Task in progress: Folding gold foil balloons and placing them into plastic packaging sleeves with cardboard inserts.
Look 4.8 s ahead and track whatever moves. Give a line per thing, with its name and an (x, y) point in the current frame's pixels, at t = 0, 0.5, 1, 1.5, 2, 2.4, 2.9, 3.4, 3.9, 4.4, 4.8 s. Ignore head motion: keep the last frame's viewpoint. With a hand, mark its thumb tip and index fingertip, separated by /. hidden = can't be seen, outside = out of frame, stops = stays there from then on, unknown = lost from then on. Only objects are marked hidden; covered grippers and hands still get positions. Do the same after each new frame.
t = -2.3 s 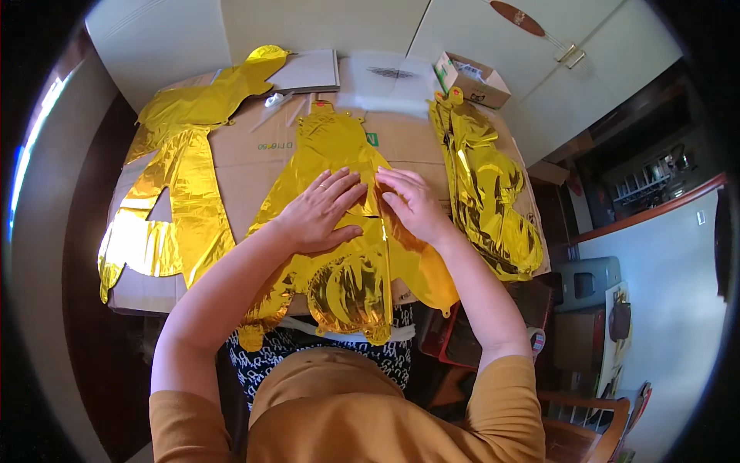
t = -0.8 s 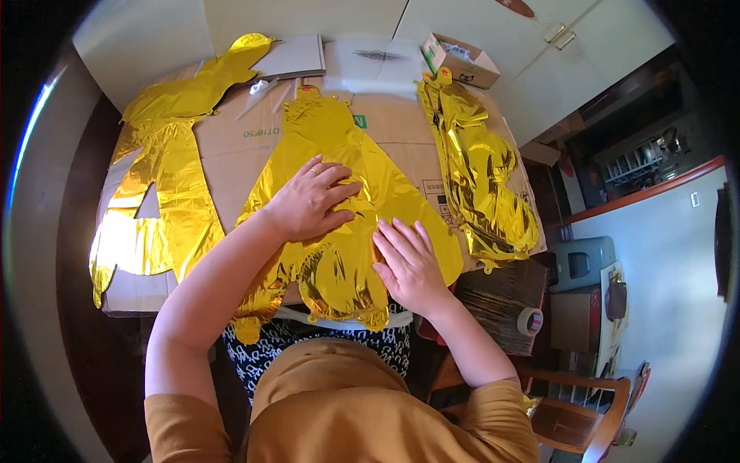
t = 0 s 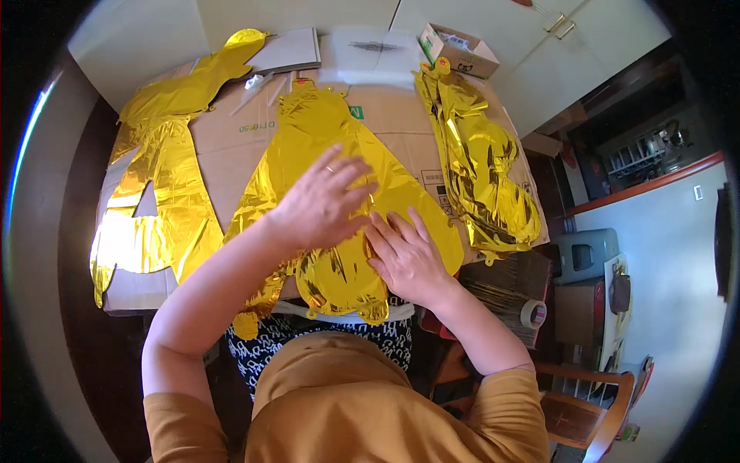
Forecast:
gold foil letter balloon bundle: (338, 208) (335, 201) (337, 200) (336, 202) (343, 209) (344, 209) (325, 205) (327, 204) (316, 204) (314, 208) (320, 204)
left hand: (362, 219)/(376, 190) (363, 247)/(381, 218) (359, 245)/(373, 233) (360, 245)/(374, 233) (346, 227)/(357, 197) (343, 236)/(346, 178) (311, 223)/(324, 183) (312, 225)/(334, 182) (289, 211)/(290, 177) (291, 211)/(292, 179) (322, 184)/(329, 155)
right hand: (372, 261)/(372, 228) (384, 276)/(383, 240) (388, 303)/(384, 292) (409, 308)/(415, 308) (439, 266)/(432, 269) (429, 274)/(428, 265) (381, 202)/(383, 178) (354, 193)/(364, 151) (353, 190)/(361, 151) stops

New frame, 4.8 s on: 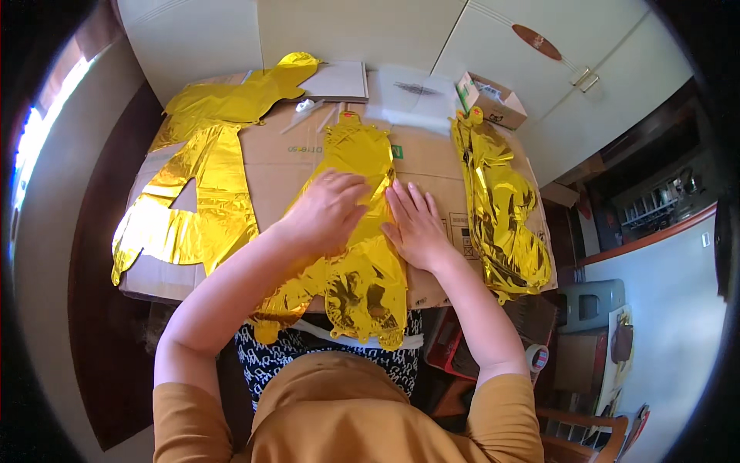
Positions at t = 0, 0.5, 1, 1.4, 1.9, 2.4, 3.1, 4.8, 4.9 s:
gold foil letter balloon bundle: (356, 231) (357, 233) (355, 236) (348, 238) (332, 244) (358, 238) (361, 232) (358, 221) (357, 219)
left hand: (362, 213)/(371, 188) (387, 197)/(395, 175) (388, 196)/(399, 175) (285, 254)/(285, 251) (274, 316)/(272, 297) (334, 286)/(342, 264) (337, 264)/(343, 224) (336, 278)/(324, 203) (337, 250)/(318, 191)
right hand: (385, 224)/(394, 189) (382, 250)/(395, 208) (383, 249)/(394, 206) (379, 248)/(390, 207) (378, 246)/(388, 203) (385, 245)/(384, 205) (383, 226)/(384, 202) (354, 279)/(354, 236) (354, 279)/(354, 236)

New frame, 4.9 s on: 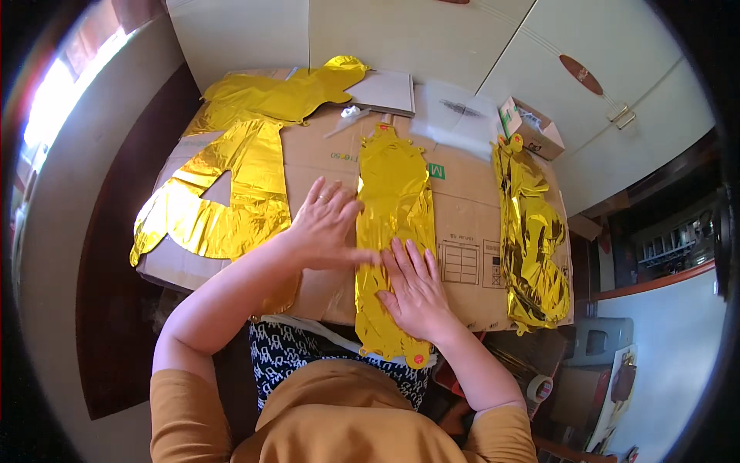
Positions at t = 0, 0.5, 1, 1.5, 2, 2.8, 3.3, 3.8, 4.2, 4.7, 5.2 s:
gold foil letter balloon bundle: (395, 237) (394, 229) (392, 216) (395, 218) (398, 303) (398, 303) (398, 303) (396, 308) (399, 309) stops
FALL printed cardboard insert: (384, 90) (384, 90) (380, 90) (387, 87) (460, 144) (394, 238) (400, 247) stops
left hand: (369, 264)/(357, 202) (386, 270)/(380, 217) (388, 264)/(380, 217) (389, 264)/(384, 218) (389, 218)/(372, 179) (358, 259)/(361, 237) (351, 284)/(359, 275) (342, 318)/(359, 285) (348, 318)/(360, 282) (347, 305)/(359, 282) (358, 303)/(356, 287)
right hand: (382, 294)/(387, 252) (409, 249)/(416, 212) (400, 127)/(397, 114) (410, 105)/(412, 108) (466, 219)/(476, 194) (443, 260)/(449, 243) (443, 304)/(428, 286) (441, 327)/(431, 295) (433, 317)/(429, 293) (436, 313)/(429, 293) (440, 304)/(433, 292)

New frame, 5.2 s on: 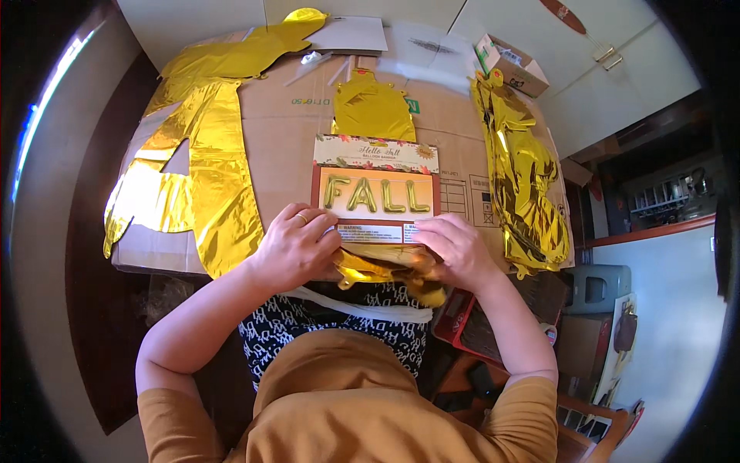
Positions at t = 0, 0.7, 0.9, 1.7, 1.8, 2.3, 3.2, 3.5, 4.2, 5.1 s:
gold foil letter balloon bundle: (379, 250) (374, 190) (380, 183) (385, 168) (386, 165) (389, 165) (376, 168) (380, 173) (391, 178) (389, 104)
FALL printed cardboard insert: (376, 191) (375, 184) (381, 173) (389, 162) (390, 161) (389, 164) (380, 171) (384, 170) (384, 176) (385, 178)
left hand: (336, 257)/(330, 238) (382, 289)/(406, 246) (386, 286)/(401, 222) (355, 265)/(363, 212) (351, 255)/(361, 203) (391, 260)/(388, 200) (395, 280)/(391, 213) (383, 279)/(386, 213) unknown
right hand: (429, 250)/(419, 237) (417, 223)/(431, 218) (417, 217)/(424, 206) (404, 249)/(402, 222) (404, 247)/(404, 220) (427, 146)/(435, 126) (384, 199)/(398, 151) (369, 217)/(391, 170) (433, 159)/(445, 143) (428, 156)/(437, 133)

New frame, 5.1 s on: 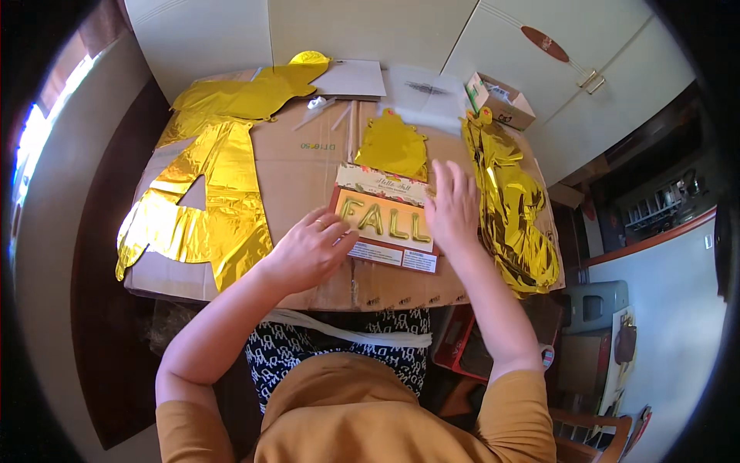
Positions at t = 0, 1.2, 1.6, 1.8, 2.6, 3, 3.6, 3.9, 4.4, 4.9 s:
gold foil letter balloon bundle: (391, 153) (418, 222) (411, 239) (408, 233) (382, 226) (371, 259) (376, 324) (380, 337) (378, 376) (369, 386)
FALL printed cardboard insert: (387, 218) (414, 263) (398, 270) (395, 266) (389, 263) (375, 296) (377, 364) (376, 379) (376, 393) (370, 388)
left hand: (338, 257)/(355, 235) (367, 278)/(375, 248) (375, 305)/(378, 267) (377, 317)/(384, 283) (375, 309)/(374, 276) (342, 332)/(323, 316) (349, 351)/(344, 324) (342, 358)/(326, 307) (341, 381)/(338, 355) (327, 374)/(323, 366)
right hand: (425, 196)/(433, 175) (447, 274)/(438, 264) (455, 309)/(462, 296) (416, 307)/(420, 271) (399, 269)/(408, 225) (404, 294)/(418, 252) (414, 332)/(437, 291) (421, 343)/(429, 313) (420, 375)/(420, 360) (415, 371)/(407, 365)

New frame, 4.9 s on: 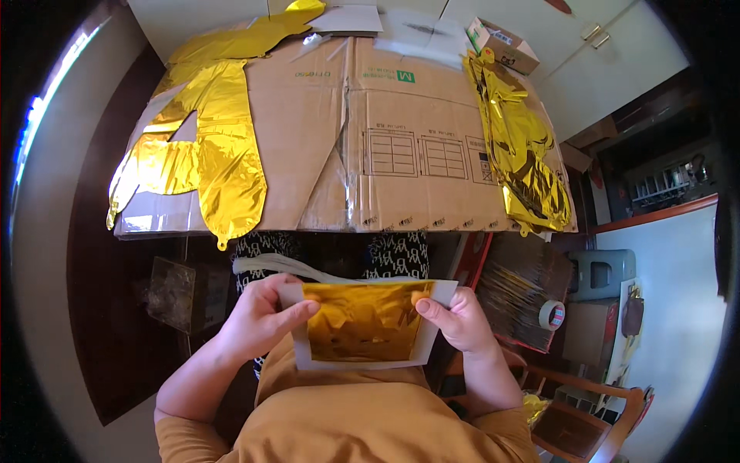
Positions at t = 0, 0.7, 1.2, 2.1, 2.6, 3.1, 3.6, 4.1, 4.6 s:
gold foil letter balloon bundle: (364, 321) (404, 181) (399, 184) (410, 185) (409, 185) (411, 184) (406, 176) (419, 174) (405, 208)
FALL printed cardboard insert: (365, 324) (404, 191) (405, 197) (403, 199) (508, 244) (415, 97) (406, 149) (413, 146) (405, 165)
left hand: (315, 306)/(312, 298) (396, 187)/(390, 133) (403, 199)/(392, 143) (407, 208)/(389, 148) (410, 205)/(394, 149) (407, 203)/(395, 148) (405, 185)/(391, 137) (364, 153)/(383, 115) (351, 167)/(378, 133)
right hand: (419, 303)/(409, 297) (432, 152)/(432, 160) (403, 172)/(422, 132) (463, 231)/(466, 239) (564, 263)/(559, 260) (457, 124)/(467, 129) (456, 145)/(465, 150) (420, 144)/(433, 114) (424, 187)/(430, 148)

